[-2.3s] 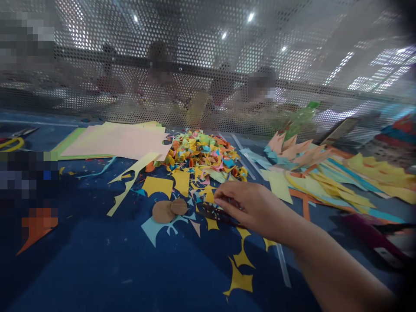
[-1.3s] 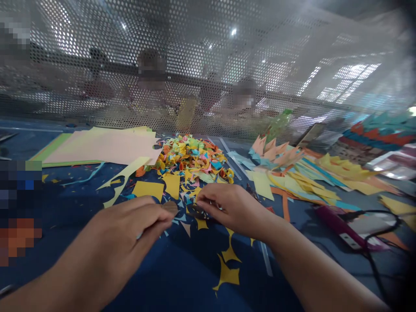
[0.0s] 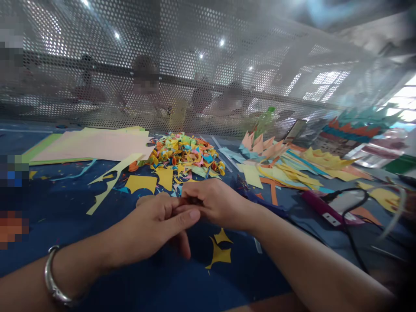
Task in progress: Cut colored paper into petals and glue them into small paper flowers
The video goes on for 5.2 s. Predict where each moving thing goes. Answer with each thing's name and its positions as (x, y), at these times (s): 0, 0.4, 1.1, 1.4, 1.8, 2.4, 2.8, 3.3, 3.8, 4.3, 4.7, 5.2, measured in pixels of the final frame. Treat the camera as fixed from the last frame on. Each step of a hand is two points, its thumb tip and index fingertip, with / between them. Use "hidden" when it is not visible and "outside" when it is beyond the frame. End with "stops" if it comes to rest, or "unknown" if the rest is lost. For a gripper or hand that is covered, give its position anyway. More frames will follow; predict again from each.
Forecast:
yellow paper piece: (141, 184) (141, 184) (141, 184) (141, 184) (141, 184) (141, 184) (145, 183) (144, 172) (156, 171) (156, 170) (167, 174) (166, 178)
small scissors with dark red handles: (194, 200) (194, 200) (194, 200) (194, 200) (194, 200) (194, 200) (194, 200) (194, 200) (195, 199) (200, 183) (199, 176) (193, 171)
left hand: (201, 213)/(199, 233) (202, 212)/(199, 232) (201, 212)/(182, 233) (198, 213)/(185, 236) (197, 217)/(195, 232) (146, 160)/(145, 166) (147, 185)/(151, 174) (146, 165)/(143, 164) (158, 170)/(153, 163) (162, 175)/(157, 166) (172, 181)/(159, 175) (177, 187)/(163, 173)
right hand: (181, 207)/(196, 208) (181, 206)/(196, 208) (176, 211)/(180, 219) (178, 210)/(190, 216) (178, 212)/(188, 220) (198, 175)/(213, 184) (197, 194)/(205, 196) (201, 206)/(208, 206) (207, 202)/(206, 203) (203, 180)/(206, 183) (201, 173)/(201, 172) (184, 172)/(193, 175)

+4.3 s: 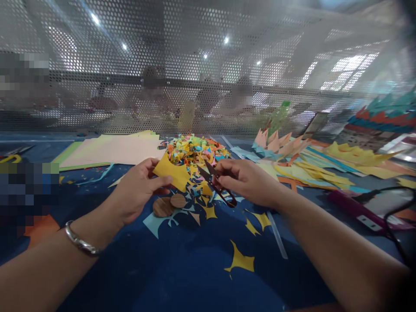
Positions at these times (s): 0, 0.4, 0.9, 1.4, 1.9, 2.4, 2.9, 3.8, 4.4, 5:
yellow paper piece: (172, 172) (183, 176) (182, 180) (188, 195) (158, 172) (151, 195) hidden hidden (147, 195) (157, 171)
small scissors with dark red handles: (216, 184) (216, 177) (210, 172) (208, 178) (208, 176) (210, 186) (204, 186) (199, 185) (202, 185) (204, 180)
left hand: (178, 177)/(172, 168) (189, 182)/(175, 177) (194, 188)/(179, 175) (198, 196)/(193, 186) (163, 172)/(159, 162) (149, 183)/(150, 173) (176, 184)/(179, 183) (191, 190)/(187, 187) (147, 181)/(149, 178) (159, 165)/(155, 166)
right hand: (219, 181)/(222, 184) (217, 174)/(217, 173) (201, 174)/(209, 176) (193, 185)/(198, 185) (200, 180)/(208, 182) (206, 193)/(212, 191) (212, 196)/(216, 194) (201, 198)/(200, 194) (201, 196)/(203, 193) (199, 191)/(205, 190)

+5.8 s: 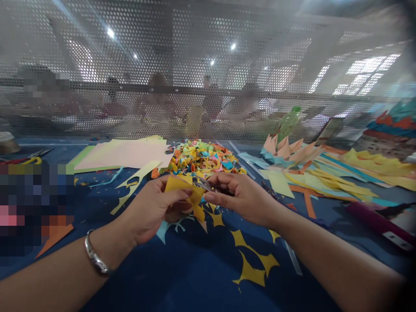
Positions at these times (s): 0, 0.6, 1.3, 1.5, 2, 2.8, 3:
yellow paper piece: (186, 192) (183, 189) (184, 189) (185, 190) (186, 194) (190, 197) (191, 198)
small scissors with dark red handles: (211, 186) (207, 188) (207, 190) (207, 190) (207, 191) (206, 193) (206, 195)
left hand: (197, 192)/(193, 187) (196, 189)/(193, 187) (198, 191)/(189, 191) (198, 193)/(187, 193) (203, 195)/(194, 197) (204, 198)/(197, 200) (205, 200)/(201, 200)
right hand: (204, 196)/(209, 198) (204, 197)/(211, 201) (205, 197)/(216, 205) (205, 197)/(216, 205) (204, 198)/(218, 207) (205, 199)/(220, 208) (204, 200)/(215, 208)

